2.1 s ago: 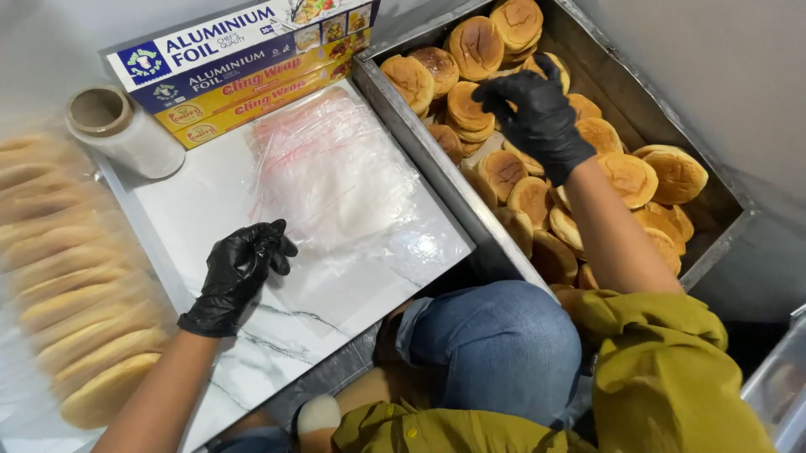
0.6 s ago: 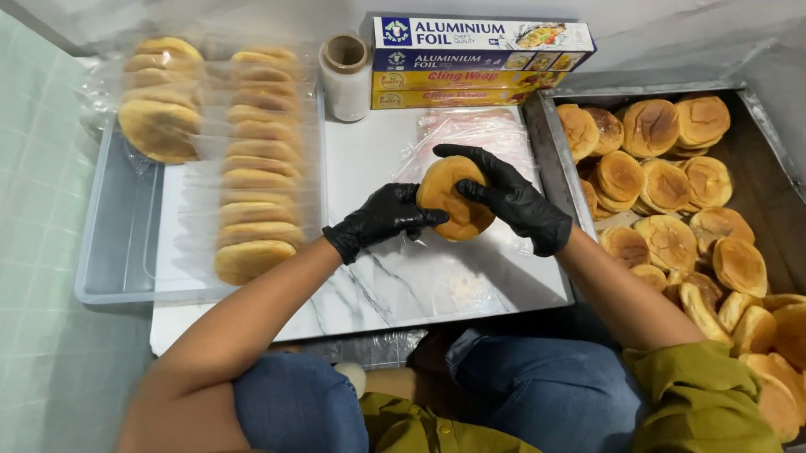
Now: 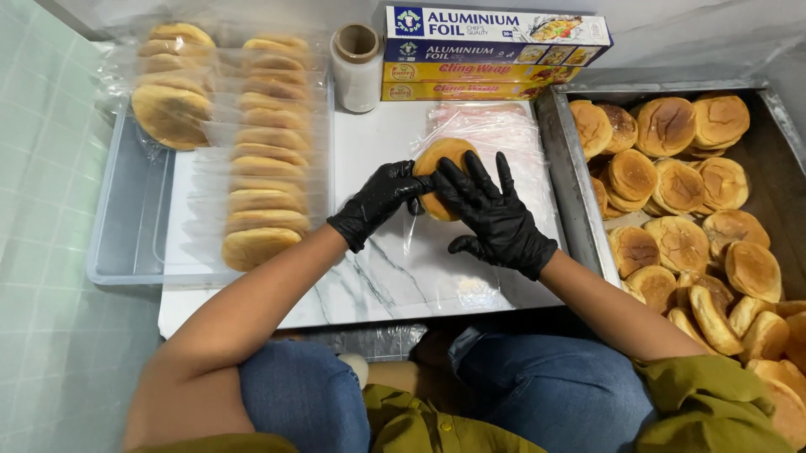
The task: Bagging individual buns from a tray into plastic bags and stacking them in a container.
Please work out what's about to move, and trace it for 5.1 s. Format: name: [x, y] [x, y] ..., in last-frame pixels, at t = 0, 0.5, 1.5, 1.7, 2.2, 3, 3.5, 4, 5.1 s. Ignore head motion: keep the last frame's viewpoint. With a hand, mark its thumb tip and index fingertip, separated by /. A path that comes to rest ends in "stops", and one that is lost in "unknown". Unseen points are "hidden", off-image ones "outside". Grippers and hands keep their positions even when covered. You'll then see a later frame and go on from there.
golden round bun: [446, 177] [446, 171] [454, 181] [455, 179] [452, 170] [443, 167] [446, 168] [441, 162] [443, 168]
left hand: [439, 182]/[432, 188] [436, 174]/[429, 180] [443, 183]/[438, 189] [443, 183]/[440, 189] [439, 175]/[436, 179] [435, 168]/[435, 176] [437, 169]/[436, 178] [431, 163]/[432, 174] [431, 167]/[429, 178]
right hand: [440, 255]/[434, 179] [454, 225]/[467, 149] [448, 221]/[457, 151] [453, 215]/[477, 141] [472, 194]/[503, 123] [447, 226]/[460, 151] [451, 218]/[469, 142] [447, 255]/[436, 197] [495, 195]/[500, 223]

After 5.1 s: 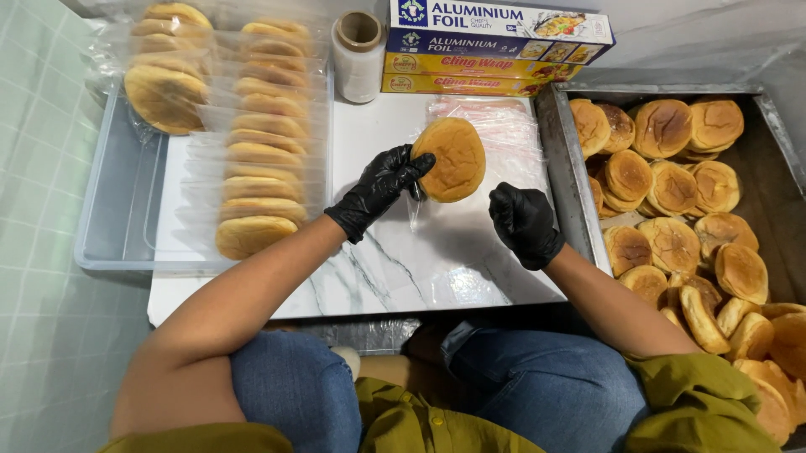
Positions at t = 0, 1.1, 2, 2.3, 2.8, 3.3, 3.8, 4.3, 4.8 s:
golden round bun: [448, 160] [480, 163] [466, 169] [468, 170] [508, 157] [464, 174] [436, 208] [456, 211] [506, 151]
clear plastic zip bag: [431, 205] [431, 206] [434, 207] [435, 208] [449, 209] [435, 219] [412, 234] [422, 235] [445, 213]
left hand: [434, 159]/[431, 171] [449, 183]/[435, 201] [453, 186]/[437, 198] [447, 183]/[439, 188] [444, 197]/[444, 196] [449, 192]/[448, 211] [452, 228]/[452, 219] [452, 222]/[456, 208] [434, 208]/[437, 206]
right hand: [497, 189]/[501, 218] [507, 145]/[510, 127] [466, 195]/[495, 127] [481, 171]/[478, 149] [531, 140]/[515, 143] [460, 191]/[489, 142] [449, 212]/[455, 165] [450, 211]/[453, 167] [517, 146]/[514, 134]

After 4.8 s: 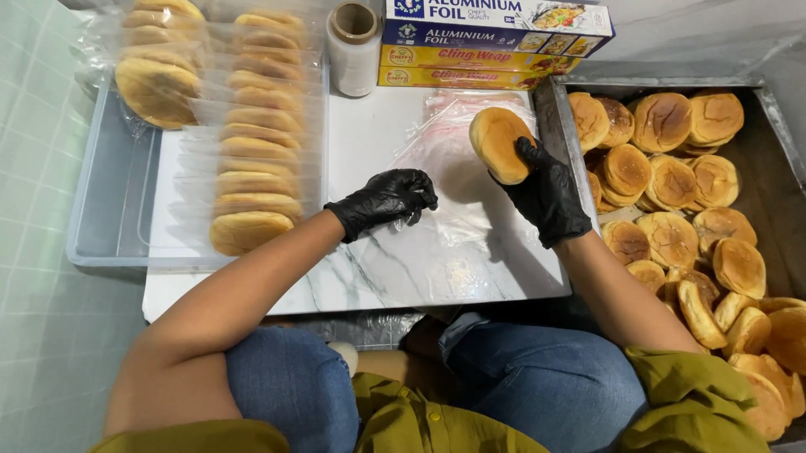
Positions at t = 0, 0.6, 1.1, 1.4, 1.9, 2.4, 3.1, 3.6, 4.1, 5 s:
golden round bun: [502, 145] [464, 165] [467, 166] [468, 172] [462, 206] [458, 207] [453, 191] [451, 195] [444, 203] [444, 192]
clear plastic zip bag: [441, 208] [454, 203] [451, 190] [450, 198] [449, 218] [447, 219] [450, 209] [449, 211] [437, 209] [439, 195]
left hand: [430, 203]/[433, 201] [434, 194]/[443, 201] [438, 187]/[440, 194] [430, 172]/[424, 187] [404, 183]/[412, 163] [407, 181]/[413, 162] [448, 206]/[439, 177] [441, 195]/[433, 171] [442, 194]/[433, 167] [443, 187]/[436, 158]
right hand: [514, 140]/[511, 127] [476, 163]/[478, 122] [488, 159]/[486, 124] [485, 184]/[477, 131] [470, 186]/[451, 160] [459, 201]/[456, 161] [471, 179]/[470, 149] [462, 174]/[472, 147] [477, 169]/[483, 163] [489, 170]/[507, 134]

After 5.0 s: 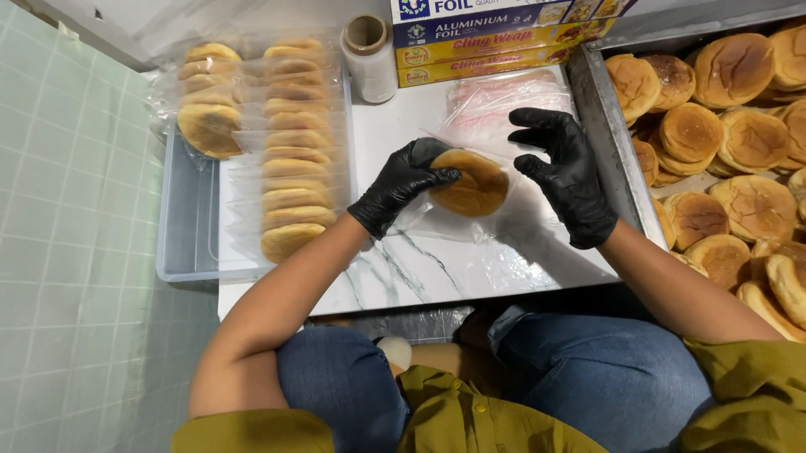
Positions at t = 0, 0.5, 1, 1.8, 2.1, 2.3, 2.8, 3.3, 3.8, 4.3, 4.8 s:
golden round bun: [469, 182] [469, 174] [484, 191] [467, 208] [465, 213] [462, 214] [446, 219] [442, 206] [448, 200] [493, 184] [507, 168]
clear plastic zip bag: [463, 186] [467, 180] [479, 178] [463, 193] [463, 198] [458, 199] [446, 204] [444, 186] [453, 185] [499, 162] [514, 146]
left hand: [466, 177]/[457, 149] [462, 171]/[454, 141] [460, 157]/[469, 147] [454, 170]/[468, 150] [453, 161]/[465, 151] [461, 159]/[472, 149] [445, 162]/[459, 156] [439, 148]/[464, 141] [433, 138]/[457, 129] [429, 122]/[444, 109] [449, 173]/[459, 184]
right hand: [508, 155]/[525, 115] [505, 141]/[510, 141] [524, 136]/[527, 134] [486, 168]/[497, 151] [483, 195]/[493, 165] [485, 187]/[487, 169] [472, 203]/[472, 180] [510, 146]/[514, 120] [487, 182]/[469, 166] [540, 145]/[531, 149] [548, 148]/[561, 123]

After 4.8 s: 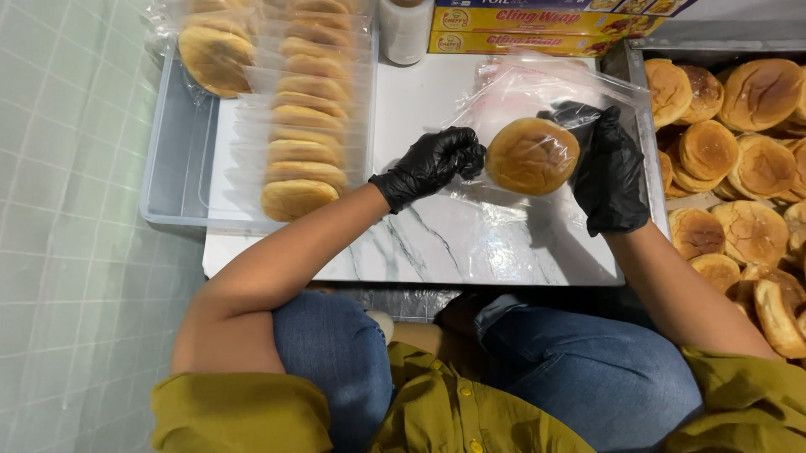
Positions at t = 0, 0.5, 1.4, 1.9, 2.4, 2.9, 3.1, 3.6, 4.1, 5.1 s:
golden round bun: [531, 156] [514, 174] [501, 159] [494, 133] [488, 118] [498, 143] [501, 153] [506, 167] [510, 160] [499, 169]
clear plastic zip bag: [544, 133] [525, 152] [516, 138] [505, 108] [496, 87] [516, 120] [522, 128] [511, 153] [513, 142] [502, 149]
left hand: [476, 151]/[483, 163] [496, 181]/[497, 154] [488, 158]/[481, 144] [482, 130]/[473, 117] [477, 117]/[464, 103] [486, 138]/[476, 118] [491, 148]/[482, 126] [484, 127]/[495, 120] [491, 121]/[481, 92] [461, 110]/[455, 104]
right hand: [574, 142]/[591, 119] [562, 141]/[574, 124] [607, 100]/[604, 96] [519, 152]/[530, 134] [535, 134]/[542, 129] [570, 107]/[574, 107] [548, 111]/[560, 103] [574, 114]/[562, 115] [579, 107]/[612, 79] [569, 127]/[559, 115]

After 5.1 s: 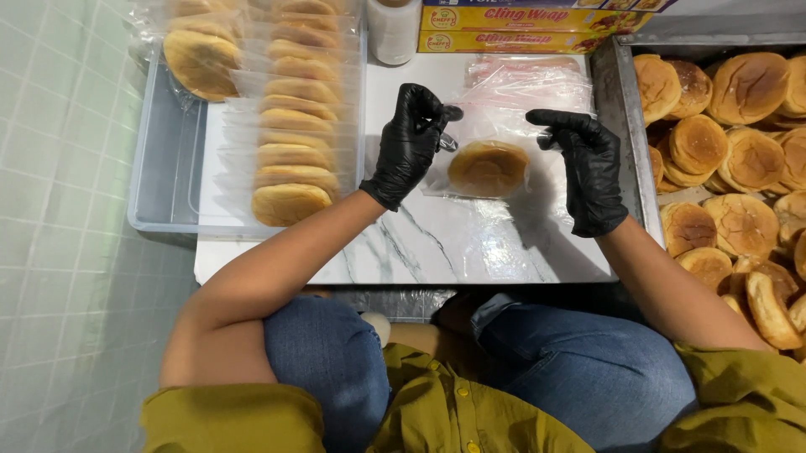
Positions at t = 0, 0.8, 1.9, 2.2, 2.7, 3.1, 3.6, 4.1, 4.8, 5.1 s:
golden round bun: [487, 169] [485, 166] [487, 159] [494, 152] [509, 177] [512, 176] [501, 194] [487, 198] [156, 32] [199, 53]
clear plastic zip bag: [490, 148] [489, 150] [491, 147] [500, 145] [505, 167] [508, 167] [502, 184] [497, 185] [166, 6] [211, 33]
left hand: [448, 110]/[442, 104] [465, 126]/[461, 110] [447, 116]/[445, 117] [450, 119]/[446, 112] [473, 122]/[466, 126] [477, 144]/[472, 135] [503, 197]/[498, 147] [482, 198]/[476, 168] [147, 34]/[105, 13] [186, 52]/[174, 27]
right hand: [556, 125]/[546, 113] [537, 123]/[543, 105] [548, 114]/[554, 107] [568, 111]/[569, 118] [575, 116]/[573, 120] [574, 109]/[573, 122] [548, 126]/[548, 132] [590, 99]/[581, 109] [571, 119]/[560, 124] [564, 120]/[552, 124]

